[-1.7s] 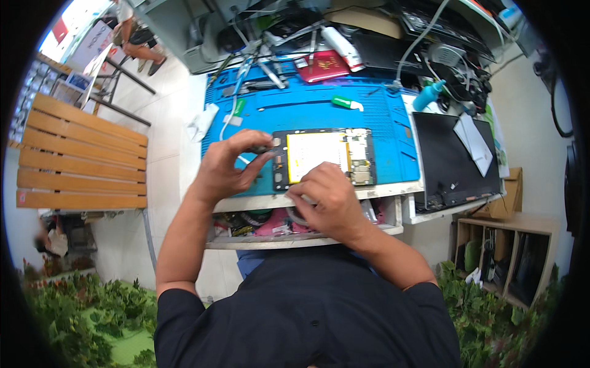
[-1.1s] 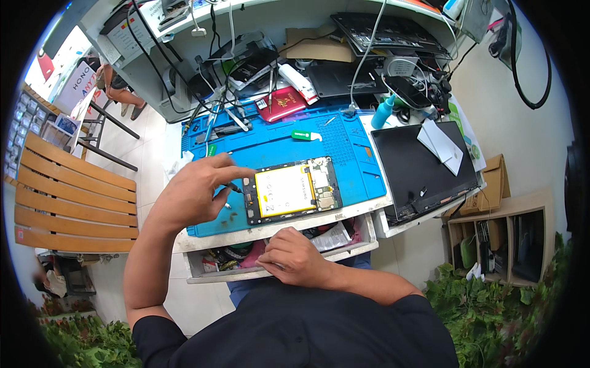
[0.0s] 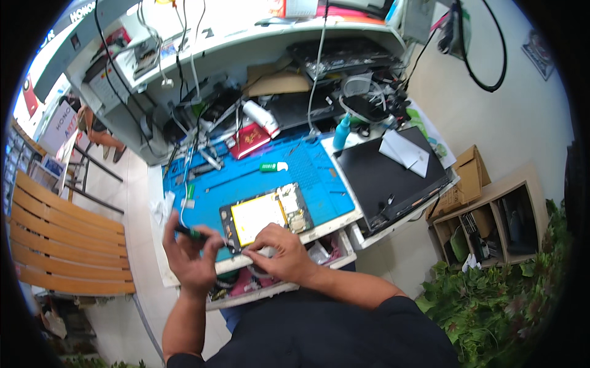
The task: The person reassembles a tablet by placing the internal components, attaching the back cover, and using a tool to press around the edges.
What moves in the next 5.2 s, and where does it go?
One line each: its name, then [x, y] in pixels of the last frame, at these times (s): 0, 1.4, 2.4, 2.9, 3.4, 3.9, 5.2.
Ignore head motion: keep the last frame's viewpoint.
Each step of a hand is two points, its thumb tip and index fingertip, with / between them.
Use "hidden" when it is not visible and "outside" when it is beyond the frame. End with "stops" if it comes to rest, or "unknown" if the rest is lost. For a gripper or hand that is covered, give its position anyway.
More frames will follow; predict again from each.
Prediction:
green and black screwdriver: [196, 236] [217, 246] [205, 225] [207, 227] [209, 226] [212, 226] [187, 247]
black smartphone: [363, 108] [363, 108] [363, 108] [363, 108] [363, 108] [363, 108] [375, 105]
left hand: [216, 237]/[173, 208] [240, 251]/[205, 230] [217, 225]/[191, 204] [221, 229]/[207, 211] [211, 227]/[218, 210] [211, 226]/[220, 212] [187, 244]/[178, 236]
right hand: [249, 255]/[254, 251] [252, 261]/[257, 260] [251, 274]/[247, 250] [251, 276]/[246, 250] [250, 276]/[248, 250] [246, 277]/[244, 252] [372, 123]/[392, 104]

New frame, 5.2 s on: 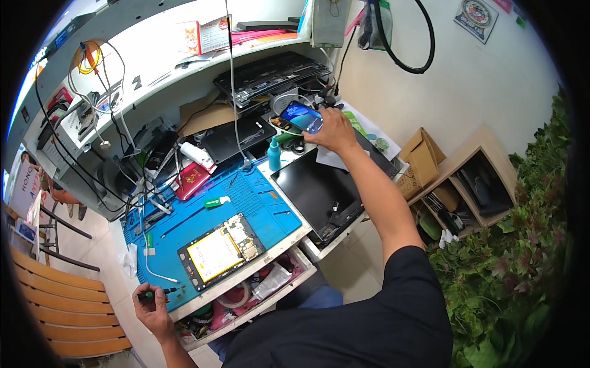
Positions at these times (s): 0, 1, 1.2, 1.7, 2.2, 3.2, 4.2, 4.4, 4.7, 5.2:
green and black screwdriver: [159, 293] [156, 293] [156, 295] [155, 295] [153, 251] [150, 238] [153, 239] [153, 239] [152, 240] [161, 243]
black smartphone: [303, 118] [321, 141] [312, 166] [293, 188] stops
left hand: [158, 290]/[148, 284] [154, 290]/[146, 284] [154, 292]/[145, 287] [152, 293]/[143, 288] [155, 250]/[140, 240] [155, 228]/[133, 219] [158, 228]/[137, 223] [158, 228]/[138, 225] [161, 233]/[138, 223] [168, 246]/[165, 240]
right hand: [305, 135]/[322, 112] [325, 163]/[344, 140] [315, 184]/[332, 161] [296, 206]/[314, 184] [300, 207]/[322, 183] [268, 283]/[262, 257] [267, 285]/[261, 256] unknown

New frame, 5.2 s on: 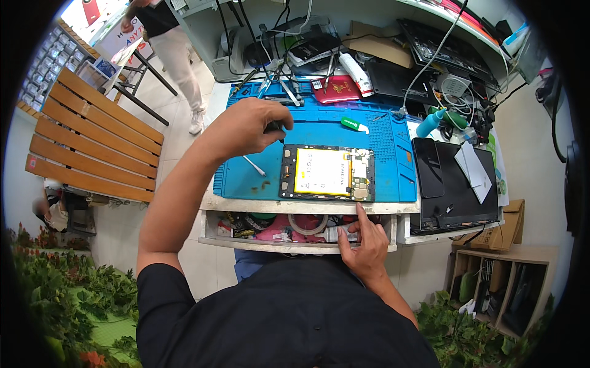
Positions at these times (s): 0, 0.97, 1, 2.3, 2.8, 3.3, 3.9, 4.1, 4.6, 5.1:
green and black screwdriver: [276, 128] hidden hidden [236, 175] stops
left hand: [281, 136]/[282, 128] [283, 133]/[298, 120] [282, 131]/[295, 119] [239, 168]/[229, 167] [271, 182]/[266, 171] [276, 187]/[279, 170] [273, 171]/[275, 161] [272, 163]/[274, 154] [281, 170]/[290, 160] [280, 175]/[292, 165]
right hand: [342, 232]/[360, 203] [343, 230]/[360, 204] [343, 230]/[360, 204] [365, 212]/[382, 189] [379, 198]/[385, 183] [378, 191]/[377, 180] [365, 200]/[371, 183] [371, 200]/[375, 183] [367, 197]/[364, 177] [357, 202]/[350, 188]

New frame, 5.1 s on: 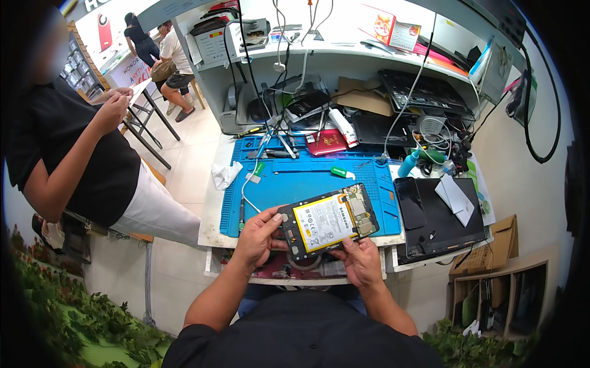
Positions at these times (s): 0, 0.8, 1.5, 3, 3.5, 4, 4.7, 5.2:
opened tablet with exposed battery: [328, 221] [339, 218] [334, 223] [343, 220] [337, 221] [358, 210] stops
black tablet back cover: [381, 128] [381, 128] [381, 128] [359, 115] [304, 179] [304, 228] [321, 198] [317, 203]
left hand: [280, 217]/[290, 209] [274, 191]/[274, 187] [295, 191]/[292, 177] [329, 127]/[338, 90] [270, 210]/[274, 158] [265, 261]/[282, 198] [297, 202]/[299, 192] [293, 204]/[295, 194]
right hand: [346, 239]/[340, 227] [356, 235]/[353, 224] [341, 239]/[335, 235] [341, 237]/[335, 238] [344, 243]/[339, 251] [336, 244]/[329, 229] [341, 212]/[333, 206] [340, 217]/[333, 208]

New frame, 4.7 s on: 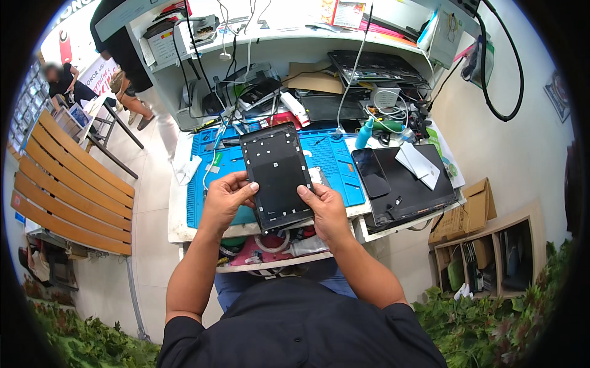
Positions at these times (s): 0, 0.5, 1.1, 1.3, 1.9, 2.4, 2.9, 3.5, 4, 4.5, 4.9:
black tablet back cover: [277, 176] [276, 182] [276, 195] [276, 196] [275, 196] [264, 195] [265, 195] [268, 199] [267, 201] [277, 205] [286, 215]
left hand: [256, 184]/[257, 175] [252, 187]/[253, 178] [255, 199]/[255, 187] [257, 203]/[256, 189] [253, 200]/[254, 188] [246, 194]/[253, 183] [250, 198]/[260, 190] [251, 197]/[258, 188] [253, 201]/[261, 194] [246, 197]/[247, 188] [203, 139]/[202, 137]
right hand: [300, 188]/[292, 184] [300, 193]/[293, 186] [301, 177]/[299, 176] [300, 179]/[298, 182] [301, 180]/[300, 180] [283, 187]/[285, 177] [279, 191]/[281, 179] [287, 192]/[288, 180] [285, 194]/[285, 183] [302, 198]/[301, 192] [312, 208]/[311, 200]

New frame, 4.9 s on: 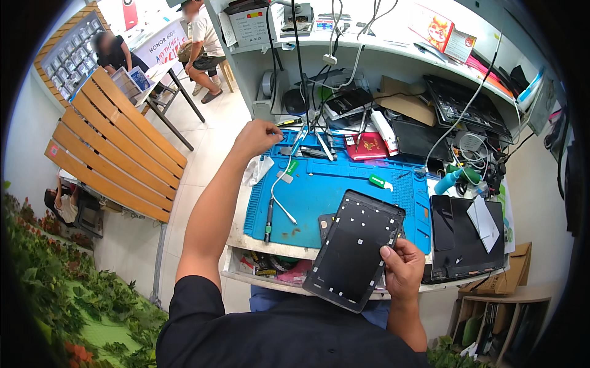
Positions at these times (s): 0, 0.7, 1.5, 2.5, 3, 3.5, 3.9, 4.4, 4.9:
black tablet back cover: [355, 250] [352, 249] [351, 250] [322, 256] [322, 253] [312, 245] [283, 239] [349, 207] [353, 208]
left hand: [278, 137]/[277, 134] [282, 140]/[278, 133] [280, 134]/[279, 131] [283, 278]/[334, 255] [274, 247]/[336, 251] [266, 238]/[323, 246] [230, 241]/[301, 228] [327, 247]/[336, 192] [336, 241]/[340, 190]
right hand: [383, 250]/[383, 240] [378, 250]/[378, 238] [375, 250]/[377, 246] [353, 248]/[357, 227] [348, 259]/[362, 231] [338, 260]/[354, 227] [371, 271]/[375, 252] [385, 266]/[379, 252] [392, 265]/[394, 252]

